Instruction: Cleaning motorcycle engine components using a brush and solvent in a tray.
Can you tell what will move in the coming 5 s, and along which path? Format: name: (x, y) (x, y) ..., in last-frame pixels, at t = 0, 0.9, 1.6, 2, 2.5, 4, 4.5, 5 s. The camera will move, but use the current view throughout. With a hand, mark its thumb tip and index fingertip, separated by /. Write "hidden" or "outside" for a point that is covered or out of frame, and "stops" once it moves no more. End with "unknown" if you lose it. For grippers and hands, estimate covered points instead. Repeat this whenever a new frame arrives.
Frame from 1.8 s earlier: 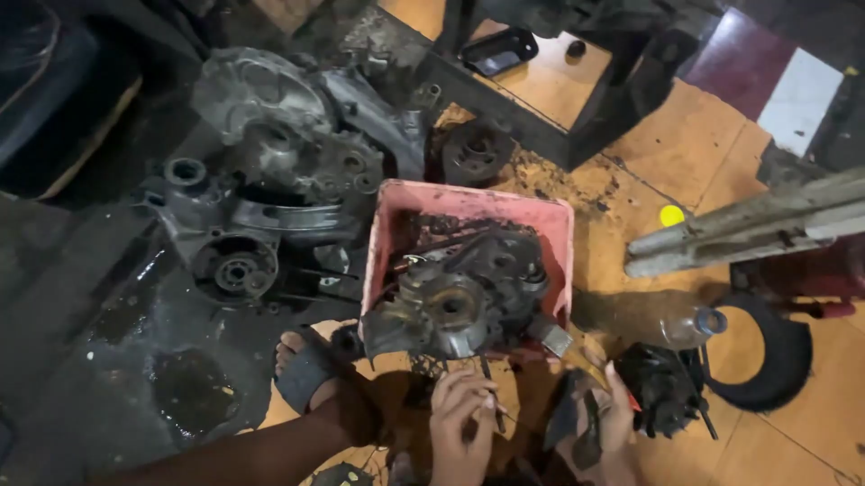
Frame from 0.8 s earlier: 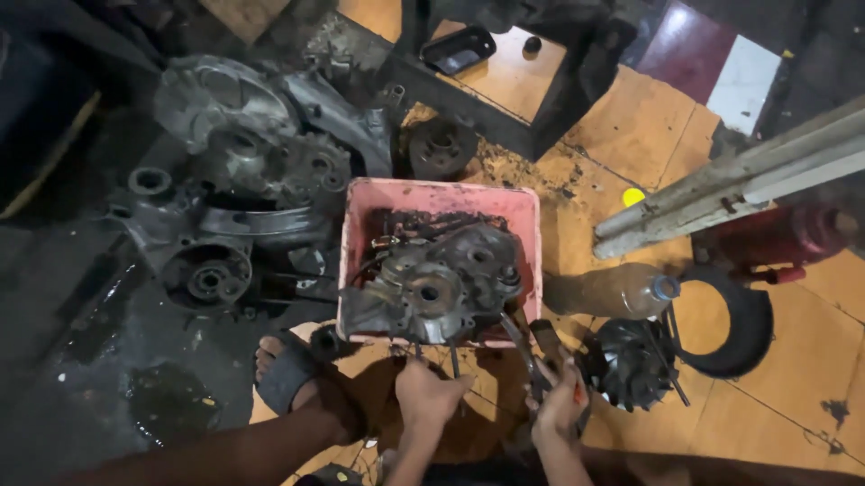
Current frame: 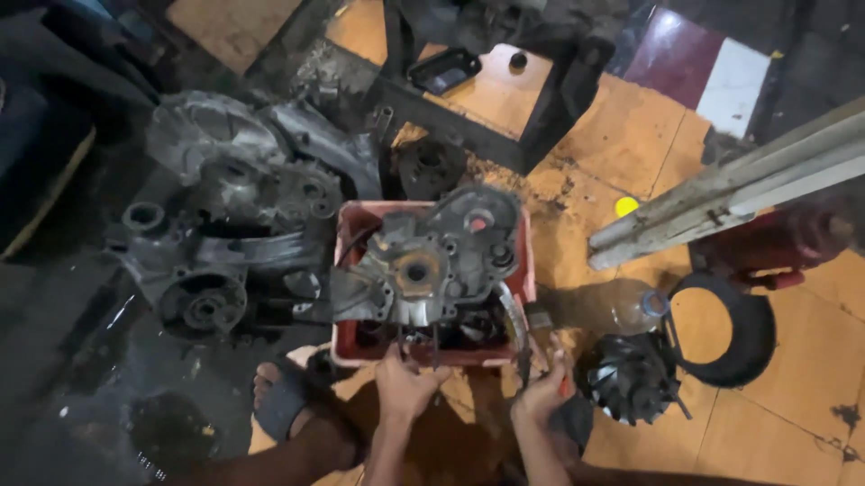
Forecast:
paintbrush with orange-tipped wooden handle: (551, 354) (534, 357) (487, 225) (492, 205) (502, 197) (495, 229) (517, 223) (489, 217)
left hand: (449, 368)/(417, 356) (420, 355)/(383, 352) (423, 350)/(385, 353) (423, 358)/(385, 359) (420, 361)/(386, 362) (393, 246)/(386, 219) (376, 245)/(362, 218) (424, 353)/(398, 356)
right hand: (560, 353)/(554, 338) (543, 363)/(533, 349) (478, 226)/(480, 245) (487, 208)/(484, 216) (495, 206)/(498, 225) (489, 247)/(491, 246) (507, 235)/(511, 237) (483, 217)/(485, 230)

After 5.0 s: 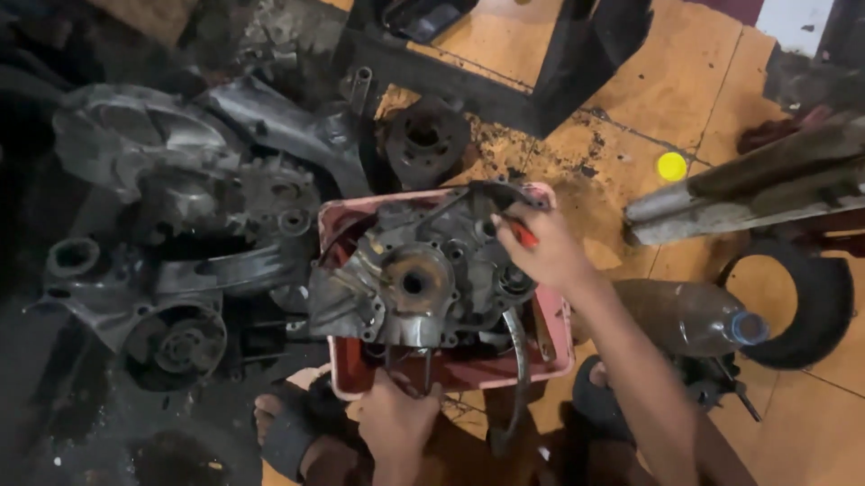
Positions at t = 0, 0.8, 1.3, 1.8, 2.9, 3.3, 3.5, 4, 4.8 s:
paintbrush with orange-tipped wooden handle: (506, 221) (495, 246) (490, 254) (494, 275) (449, 301) (436, 278) (429, 277) (430, 306) (441, 297)
right hand: (497, 223)/(501, 237) (483, 252)/(490, 271) (474, 259)/(493, 288) (478, 288)/(511, 309) (453, 319)/(453, 320) (425, 290)/(439, 314) (410, 283)/(429, 313) (412, 311)/(420, 333) (432, 304)/(428, 304)

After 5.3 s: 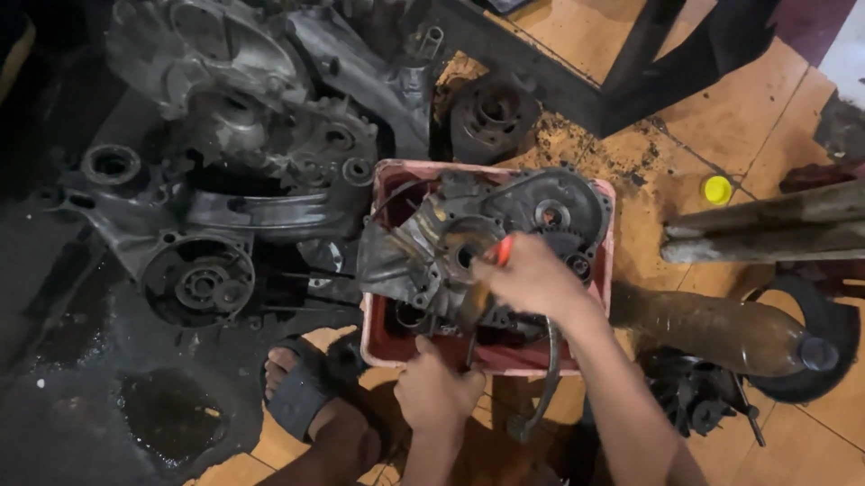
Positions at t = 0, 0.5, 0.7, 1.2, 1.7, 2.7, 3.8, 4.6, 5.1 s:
paintbrush with orange-tipped wooden handle: (484, 283) (468, 276) (484, 262) (489, 269) (489, 264) (560, 281) (561, 312) (579, 325) (560, 314)
right hand: (474, 270)/(482, 295) (455, 262)/(477, 283) (475, 235)/(493, 262) (479, 244)/(483, 274) (476, 273)/(491, 307) (564, 272)/(546, 289) (557, 302)/(564, 334) (583, 301)/(609, 336) (563, 311)/(559, 330)

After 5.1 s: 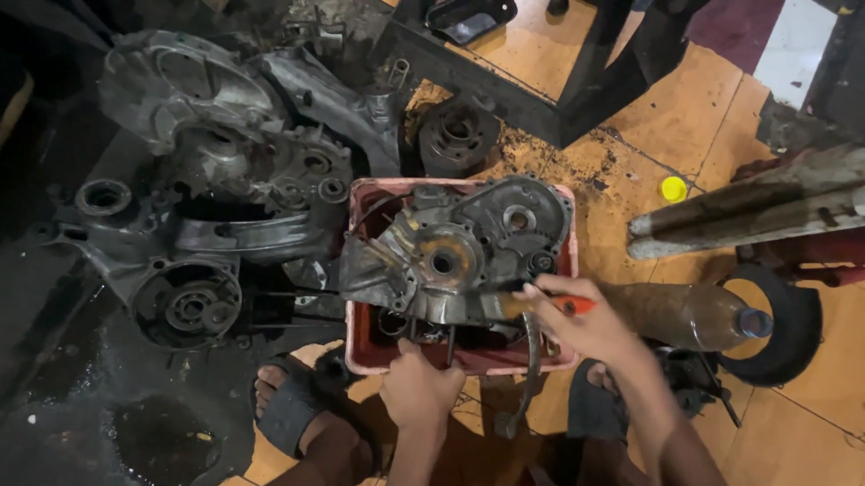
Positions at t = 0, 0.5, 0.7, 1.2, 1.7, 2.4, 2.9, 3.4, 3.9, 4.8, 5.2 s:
paintbrush with orange-tipped wooden handle: (524, 304) (521, 287) (475, 315) (456, 330) (471, 303) (459, 316) (466, 305) (475, 298) (464, 300) (449, 287) (444, 303)
left hand: (451, 368)/(416, 361) (452, 364)/(415, 359) (453, 366)/(416, 358) (463, 349)/(416, 356) (453, 362)/(415, 357) (451, 353)/(418, 358) (452, 359)/(414, 358) stops
right hand: (527, 300)/(526, 318) (520, 289)/(517, 307) (469, 313)/(462, 318) (447, 328)/(443, 345) (468, 292)/(467, 319) (444, 311)/(437, 316) (464, 287)/(448, 307) (477, 291)/(459, 298) (462, 283)/(458, 308) (454, 280)/(443, 296) (449, 289)/(445, 307)

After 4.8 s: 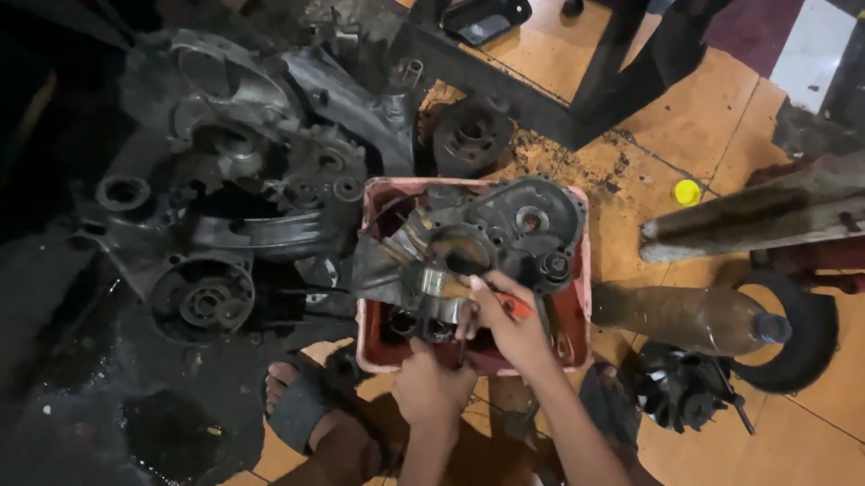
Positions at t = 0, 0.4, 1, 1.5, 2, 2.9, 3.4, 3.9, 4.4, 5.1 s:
paintbrush with orange-tipped wooden handle: (466, 290) (460, 306) (489, 298) (483, 296) (492, 249) (487, 262) (493, 242) (480, 246) (499, 242) (487, 272)
right hand: (472, 283)/(460, 298) (466, 291)/(461, 310) (485, 283)/(472, 298) (477, 287)/(485, 313) (495, 243)/(486, 250) (488, 253)/(486, 270) (486, 240)/(502, 271) (481, 249)/(490, 267) (491, 237)/(500, 266) (475, 250)/(497, 292)

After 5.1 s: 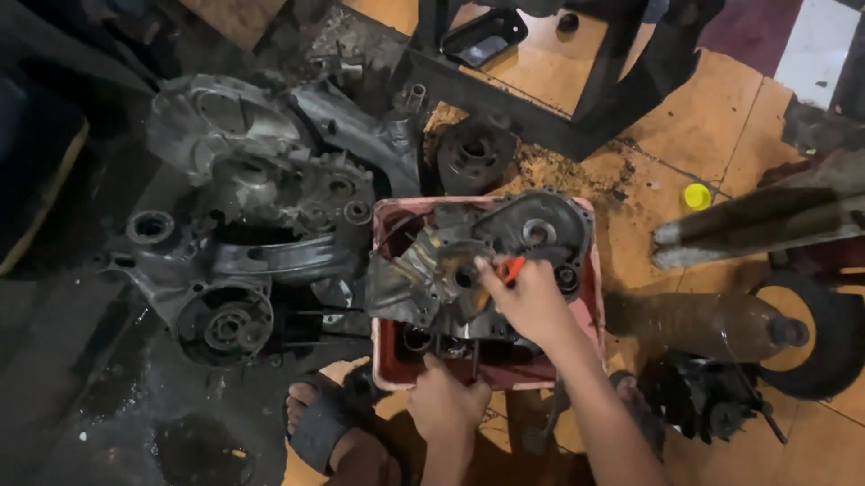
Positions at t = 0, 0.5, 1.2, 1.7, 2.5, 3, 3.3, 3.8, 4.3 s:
paintbrush with orange-tipped wooden handle: (492, 286) (517, 270) (486, 293) (526, 293) outside (862, 226) (647, 328) (569, 326) (570, 332)
grey crankcase half with long studs: (476, 267) (476, 267) (476, 266) (480, 270) (512, 275) stops
clear plastic bottle with blue neck ring: (707, 325) (707, 325) (707, 325) (707, 325) (701, 335) (729, 442) (432, 397) (329, 366) (318, 358)
left hand: (477, 381)/(441, 373) (475, 378)/(441, 372) (478, 377)/(439, 374) (478, 378)/(439, 373) (711, 376)/(682, 288) outside/(716, 390) (460, 470)/(445, 325) (344, 416)/(357, 300) (347, 415)/(357, 290)
right hand: (479, 265)/(502, 305) (503, 261)/(507, 283) (478, 283)/(481, 297) (512, 298)/(515, 302) outside outside (667, 331)/(661, 320) (588, 318)/(592, 312) (581, 322)/(589, 320)

